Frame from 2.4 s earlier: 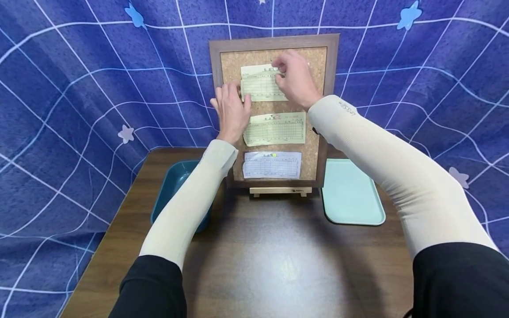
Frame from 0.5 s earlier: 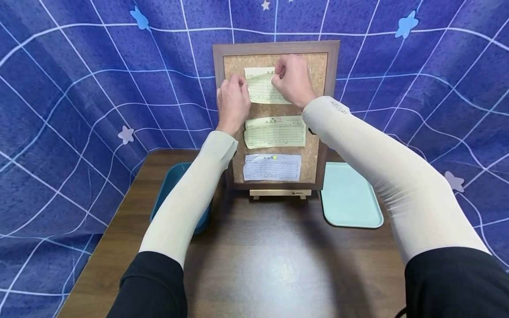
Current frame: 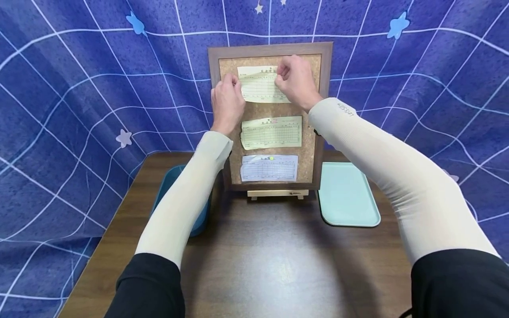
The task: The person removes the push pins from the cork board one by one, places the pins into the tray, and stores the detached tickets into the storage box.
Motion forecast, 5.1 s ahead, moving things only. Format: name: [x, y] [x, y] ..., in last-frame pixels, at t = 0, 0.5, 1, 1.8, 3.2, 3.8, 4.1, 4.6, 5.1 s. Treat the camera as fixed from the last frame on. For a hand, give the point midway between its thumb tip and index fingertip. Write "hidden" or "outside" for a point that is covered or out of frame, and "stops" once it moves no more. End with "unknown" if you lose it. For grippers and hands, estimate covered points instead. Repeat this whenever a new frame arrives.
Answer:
pale green paper ticket: [270, 85] [263, 82] [249, 84] [221, 91] [163, 136] [166, 161] [170, 171] [175, 181] [176, 190]
small pale push pin: [278, 72] [286, 71] [304, 73] [323, 82] [341, 121] [341, 137] [342, 145] [339, 158] [337, 170]
left hand: [234, 83] [223, 80] [208, 83] [178, 92] [120, 145] [125, 169] [132, 176] [141, 184] [145, 189]
right hand: [275, 76] [284, 72] [302, 72] [320, 83] [338, 120] [338, 138] [339, 146] [336, 158] [333, 171]

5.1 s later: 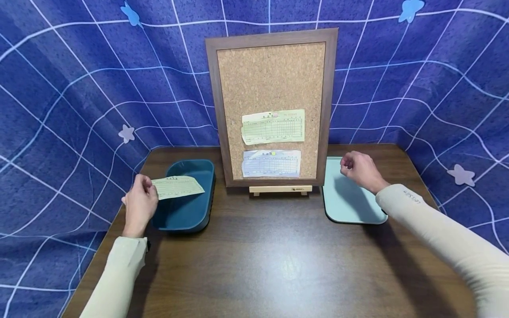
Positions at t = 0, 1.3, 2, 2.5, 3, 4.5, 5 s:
pale green paper ticket: [177, 186] [190, 186] [193, 184] [193, 187] [189, 189] stops
small pale push pin: [342, 166] [338, 180] stops
left hand: [145, 185] [173, 203] [179, 209] [180, 212] [182, 204] [189, 195] [193, 191]
right hand: [338, 167] [335, 180] [335, 182] [335, 183] [336, 179] [340, 165] [334, 164]

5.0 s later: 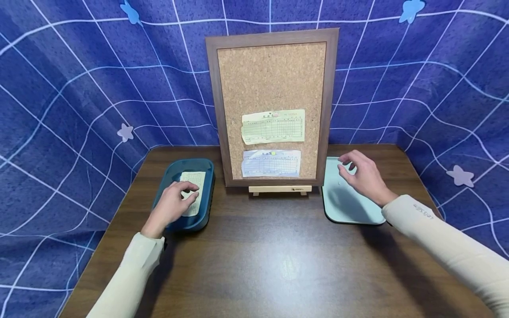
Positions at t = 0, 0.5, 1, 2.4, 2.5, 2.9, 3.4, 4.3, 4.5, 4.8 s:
left hand: [192, 191] [197, 190] [203, 186] [223, 166] [224, 165] [226, 158] [230, 142] [239, 127] stops
right hand: [334, 164] [327, 163] [321, 161] [301, 153] [299, 153] [295, 151] [289, 141] [274, 123] [273, 119] [271, 118]

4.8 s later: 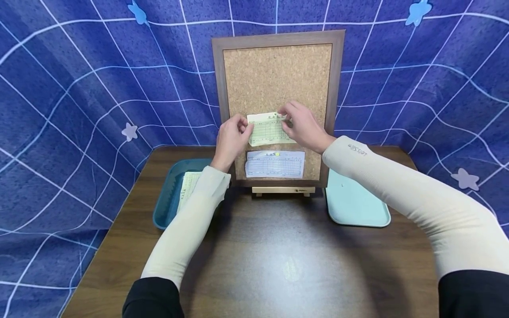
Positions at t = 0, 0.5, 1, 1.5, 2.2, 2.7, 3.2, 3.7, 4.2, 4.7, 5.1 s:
pale green paper ticket: [276, 128] [275, 129] [273, 129] [272, 129] [273, 125] [271, 126] [267, 127] [256, 129] [249, 133] [240, 134] [227, 139]
small green push pin: [276, 113] [277, 114] [277, 115] [278, 116] [283, 119] [291, 119] [296, 121] [302, 126] [308, 131] [318, 134] [328, 140]
left hand: [244, 125] [244, 126] [244, 126] [244, 124] [239, 123] [236, 122] [231, 124] [219, 127] [212, 131] [203, 134] [189, 139]
right hand: [275, 118] [275, 118] [274, 119] [274, 119] [280, 121] [287, 119] [293, 122] [299, 126] [305, 130] [315, 133] [326, 139]

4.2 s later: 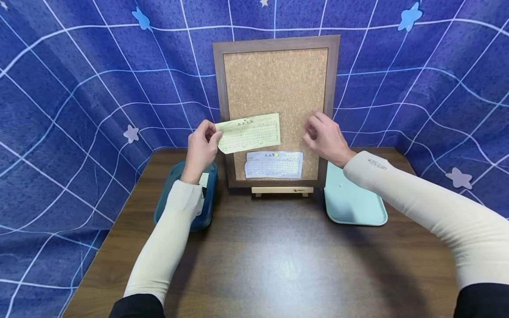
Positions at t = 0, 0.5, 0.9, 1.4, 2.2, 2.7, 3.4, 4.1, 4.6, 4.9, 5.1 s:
pale green paper ticket: [249, 133] [239, 135] [227, 139] [211, 151] [195, 163] [189, 170] [185, 190] [191, 191] stops
small green push pin: [305, 132] [316, 135] [325, 141] [333, 150] [340, 161] [342, 169] [343, 178] [339, 186] [336, 191] stops
left hand: [213, 132] [204, 135] [190, 140] [174, 150] [159, 165] [154, 174] [157, 183] [172, 195] [180, 198] [182, 199] [182, 202]
right hand: [303, 131] [313, 134] [323, 140] [330, 150] [337, 160] [338, 170] [339, 180] [336, 188] [333, 192] stops

